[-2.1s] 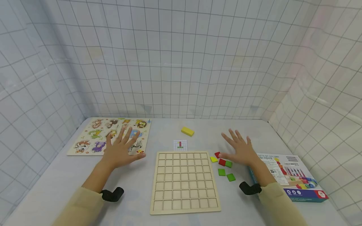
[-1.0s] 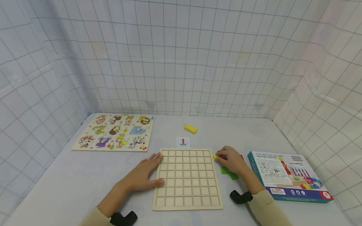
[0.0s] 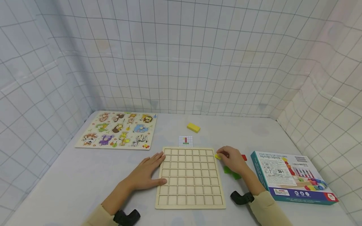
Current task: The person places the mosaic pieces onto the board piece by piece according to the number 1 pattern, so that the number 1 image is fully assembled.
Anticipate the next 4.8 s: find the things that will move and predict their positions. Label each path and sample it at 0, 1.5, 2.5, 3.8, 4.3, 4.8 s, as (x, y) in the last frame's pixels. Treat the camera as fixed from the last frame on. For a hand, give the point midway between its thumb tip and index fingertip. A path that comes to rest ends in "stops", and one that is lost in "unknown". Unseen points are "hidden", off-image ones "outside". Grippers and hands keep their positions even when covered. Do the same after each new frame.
yellow mosaic tile: (217, 156) (190, 157) (182, 159) stops
right hand: (212, 154) (182, 154) (175, 157) (182, 155) (194, 153) (207, 150)

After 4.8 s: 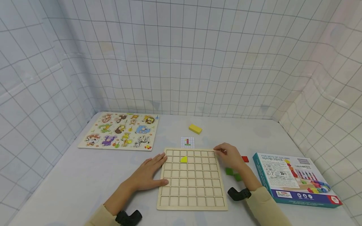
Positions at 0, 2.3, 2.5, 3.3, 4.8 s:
red mosaic tile: hidden (217, 154) (214, 155) (203, 158) (191, 159)
right hand: (209, 151) (213, 152) (209, 152) (197, 155) (186, 157)

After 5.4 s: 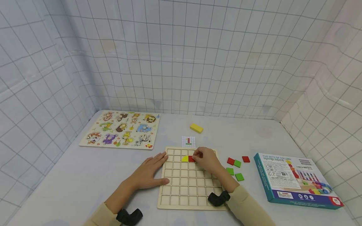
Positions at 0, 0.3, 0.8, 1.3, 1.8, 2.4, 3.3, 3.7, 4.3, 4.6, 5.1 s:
red mosaic tile: (246, 159) (246, 159) (246, 159) hidden hidden hidden (218, 156) (204, 159) (197, 162) (195, 163) (193, 164)
right hand: (187, 157) (191, 155) (204, 154) (222, 150) (235, 153) (234, 155) (211, 154) (199, 157) (190, 161) (187, 163) (184, 166)

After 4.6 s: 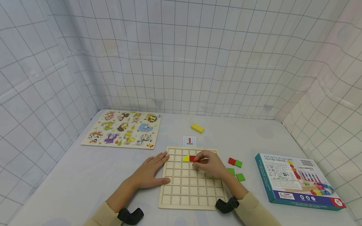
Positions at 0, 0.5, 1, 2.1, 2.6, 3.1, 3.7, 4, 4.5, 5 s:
right hand: (188, 163) (185, 165) (184, 165) (184, 166) (184, 166) (185, 164) (204, 159) (215, 157) (224, 159) (223, 159)

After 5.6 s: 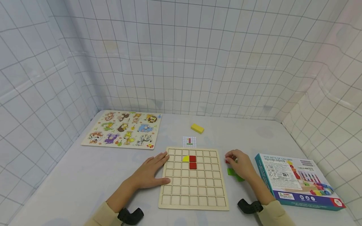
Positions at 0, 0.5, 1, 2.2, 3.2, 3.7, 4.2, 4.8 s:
red mosaic tile: (229, 159) (222, 159) (212, 164) (193, 172) stops
right hand: (220, 157) (213, 158) (204, 161) (185, 169) (185, 172) (192, 168) (209, 164) (229, 158)

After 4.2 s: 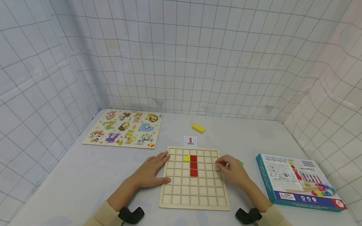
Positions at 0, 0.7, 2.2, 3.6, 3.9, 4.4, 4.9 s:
green mosaic tile: (240, 163) (240, 163) (231, 165) (205, 168) (201, 170) (193, 174) (185, 180)
right hand: (210, 164) (230, 158) (225, 159) (199, 164) (193, 166) (185, 171) (177, 177)

